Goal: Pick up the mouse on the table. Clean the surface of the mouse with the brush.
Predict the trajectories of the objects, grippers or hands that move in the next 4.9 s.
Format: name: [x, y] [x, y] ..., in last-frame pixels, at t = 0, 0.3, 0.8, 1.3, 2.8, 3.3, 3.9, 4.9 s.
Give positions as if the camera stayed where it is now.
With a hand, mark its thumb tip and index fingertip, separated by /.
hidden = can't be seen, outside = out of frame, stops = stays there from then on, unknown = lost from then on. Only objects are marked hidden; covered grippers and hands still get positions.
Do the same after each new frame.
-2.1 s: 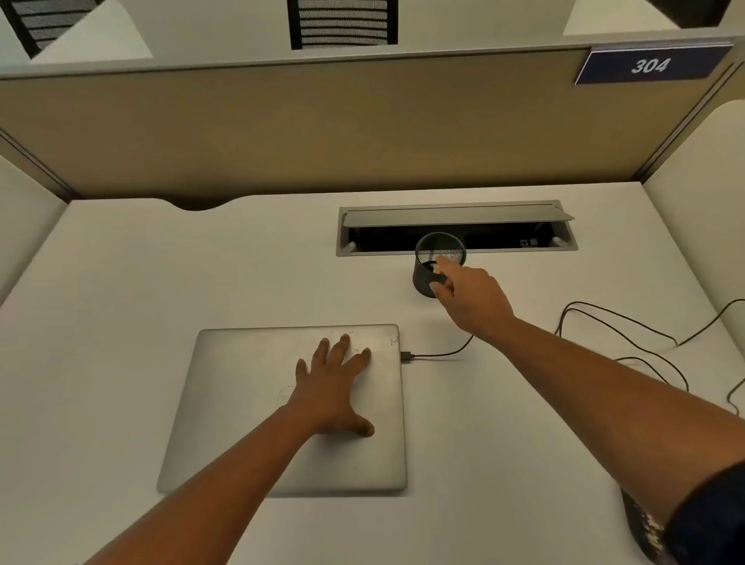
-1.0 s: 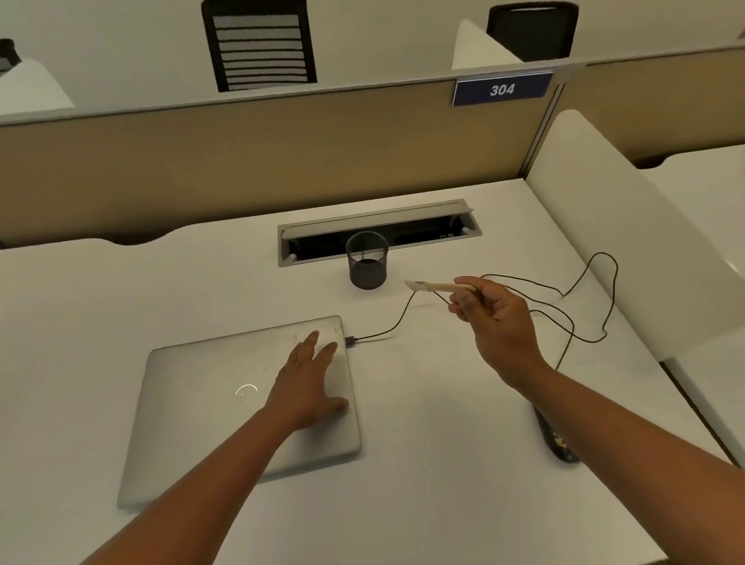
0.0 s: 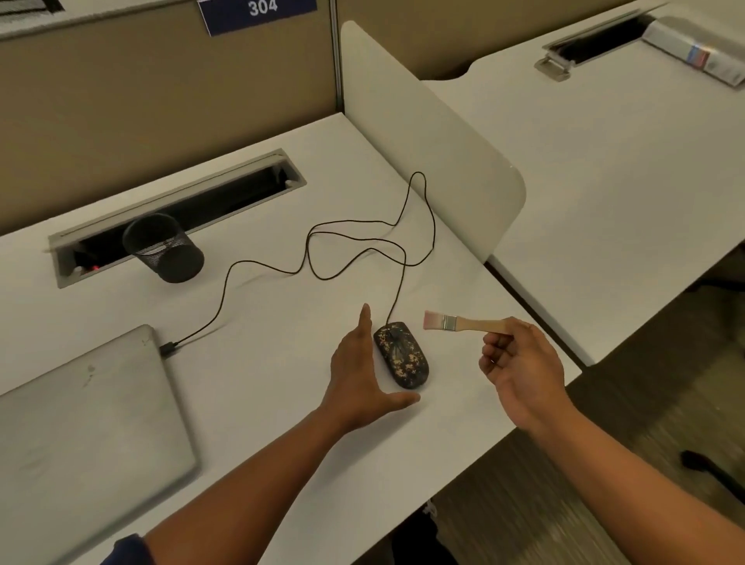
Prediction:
black wired computer mouse: [402, 354] [405, 354] [419, 385] [467, 522] outside outside outside outside
small wooden-handled brush: [468, 324] [484, 326] [513, 363] [627, 562] outside outside outside outside
left hand: [422, 397]/[364, 304] [427, 390]/[374, 302] [440, 442]/[405, 329] outside/[482, 448] outside/[615, 550] outside/[626, 561] outside/[598, 542] outside/[627, 555]
right hand: [508, 320]/[498, 324] [524, 318]/[511, 325] [564, 367]/[547, 369] outside outside outside outside outside

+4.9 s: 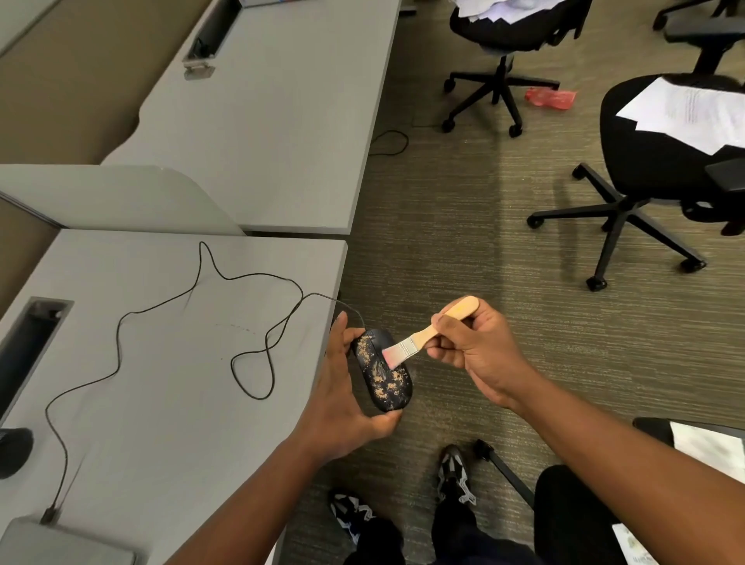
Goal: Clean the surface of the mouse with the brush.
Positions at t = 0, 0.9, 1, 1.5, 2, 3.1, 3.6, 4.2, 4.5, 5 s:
black wired computer mouse: [383, 370] [377, 359] [378, 360] [376, 355] [373, 357] [370, 350] stops
small wooden-handled brush: [430, 332] [434, 333] [439, 330] [421, 343] [439, 333] [423, 346] [423, 339] [413, 341] [390, 352] [414, 316]
left hand: [399, 416]/[345, 313] [404, 403]/[353, 311] [403, 403]/[354, 311] [403, 397]/[338, 301] [399, 399]/[338, 304] [392, 389]/[325, 298] [391, 393]/[322, 299] [393, 396]/[324, 300] [394, 397]/[332, 303] [391, 395]/[323, 298]
right hand: [434, 321]/[439, 317] [440, 322]/[444, 318] [444, 320]/[447, 317] [426, 330]/[429, 328] [440, 324]/[444, 322] [425, 345]/[422, 346] [424, 338]/[423, 337] [418, 335]/[414, 334] [387, 347]/[387, 349] [413, 306]/[415, 307]

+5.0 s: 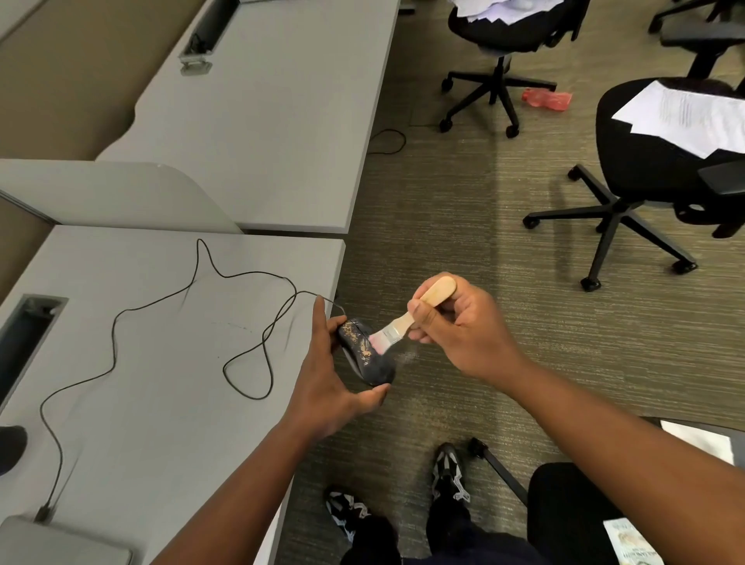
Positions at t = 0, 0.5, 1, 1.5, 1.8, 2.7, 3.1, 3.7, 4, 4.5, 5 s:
black wired computer mouse: [365, 353] [370, 355] [374, 354] [373, 355] [373, 355] [385, 369] stops
small wooden-handled brush: [412, 316] [408, 326] [418, 314] [414, 320] [434, 316] [405, 304] [408, 303] [398, 310] [399, 309] [416, 298] [411, 319]
left hand: [389, 393]/[322, 297] [394, 396]/[333, 300] [396, 400]/[339, 301] [392, 400]/[342, 304] [395, 402]/[341, 303] [396, 416]/[345, 318] [401, 418]/[351, 321] [403, 424]/[345, 316] [398, 424]/[341, 316] [400, 420]/[345, 318] [403, 420]/[345, 314]
right hand: [411, 306]/[414, 307] [410, 311]/[413, 313] [423, 299]/[420, 306] [420, 304]/[417, 309] [436, 300]/[433, 305] [407, 298]/[401, 297] [411, 299]/[406, 298] [398, 304]/[395, 308] [402, 305]/[397, 307] [419, 294]/[414, 294] [407, 299]/[406, 305]

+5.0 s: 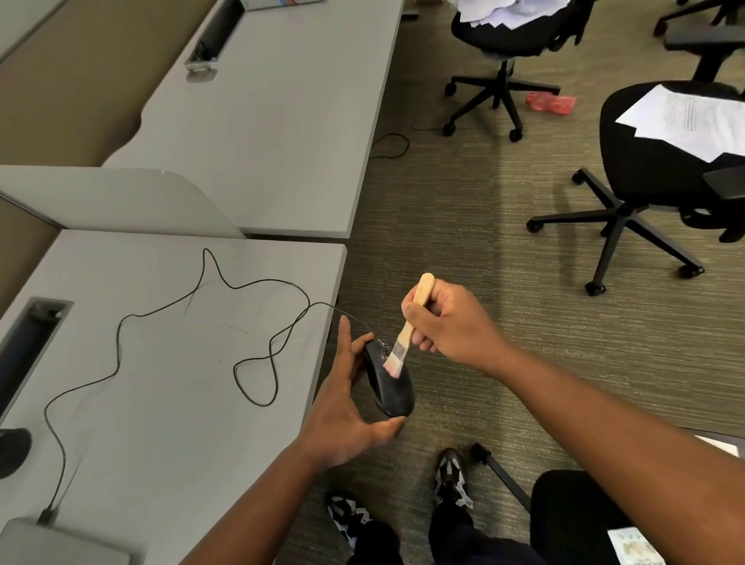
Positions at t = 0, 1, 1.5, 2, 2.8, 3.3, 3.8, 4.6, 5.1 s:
small wooden-handled brush: [410, 325] [417, 305] [427, 332] [421, 340] [434, 320] [417, 317] [430, 308] [410, 325] [400, 348]
left hand: [402, 427]/[345, 320] [404, 432]/[350, 324] [402, 418]/[348, 318] [408, 421]/[367, 327] [407, 427]/[375, 330] [400, 437]/[377, 340] [404, 433]/[375, 334] [404, 443]/[379, 344] [406, 441]/[384, 344]
right hand: [407, 305]/[405, 311] [414, 292]/[415, 301] [420, 311]/[422, 327] [412, 331]/[401, 337] [433, 312]/[427, 310] [420, 316]/[417, 310] [424, 311]/[430, 304] [412, 331]/[416, 319] [401, 351]/[400, 338]

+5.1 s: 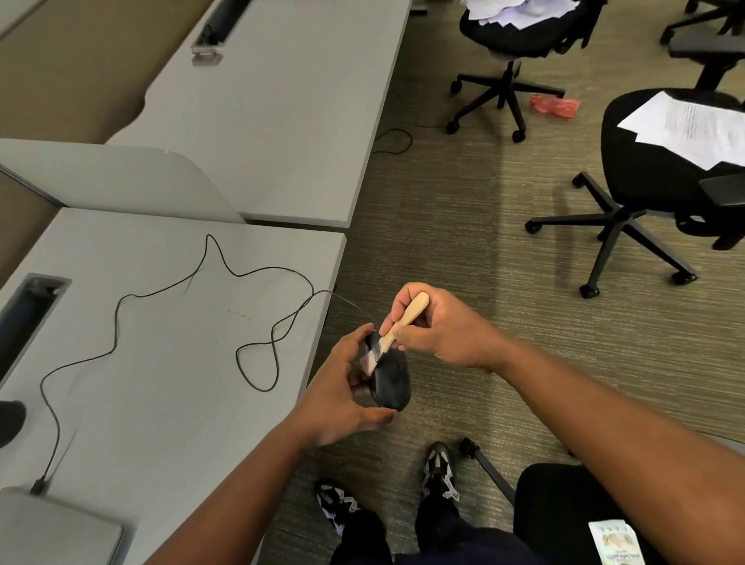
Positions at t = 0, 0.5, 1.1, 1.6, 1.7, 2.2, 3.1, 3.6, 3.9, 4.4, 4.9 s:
black wired computer mouse: [388, 372] [392, 369] [391, 377] [387, 376] [386, 376] [382, 369] [373, 369] [378, 366] [380, 367] [377, 367] [371, 368]
small wooden-handled brush: [395, 332] [400, 321] [403, 322] [403, 304] [404, 303] [410, 303] [415, 306] [411, 322] [414, 304] [406, 338] [412, 347]
left hand: [397, 423]/[379, 329] [401, 418]/[383, 325] [398, 426]/[364, 315] [394, 427]/[355, 315] [393, 427]/[355, 316] [393, 423]/[370, 321] [384, 418]/[362, 325] [390, 414]/[365, 323] [392, 414]/[367, 324] [394, 412]/[362, 325] [390, 414]/[357, 326]
right hand: [395, 334]/[396, 322] [398, 324]/[396, 317] [408, 311]/[407, 300] [403, 302]/[402, 293] [408, 297]/[408, 287] [415, 295]/[415, 285] [422, 300]/[417, 296] [413, 307]/[413, 309] [416, 295]/[412, 298] [406, 323]/[404, 337] [407, 332]/[405, 343]

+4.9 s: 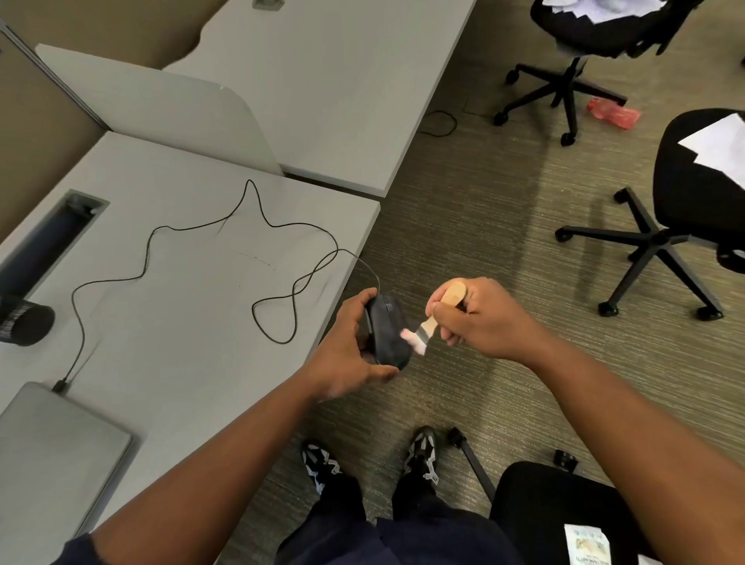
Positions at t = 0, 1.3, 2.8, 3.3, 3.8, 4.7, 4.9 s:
black wired computer mouse: [390, 332] [380, 320] [389, 321] stops
small wooden-handled brush: [435, 318] [429, 288] [415, 277] [416, 293] [421, 288] [431, 265] [427, 285]
left hand: [401, 378]/[382, 291] [396, 363]/[375, 278] stops
right hand: [434, 303]/[430, 313] [427, 282]/[420, 286] [418, 279]/[404, 281] [417, 288]/[411, 303] [422, 280]/[412, 293] [426, 270]/[421, 268] [421, 291]/[416, 293]

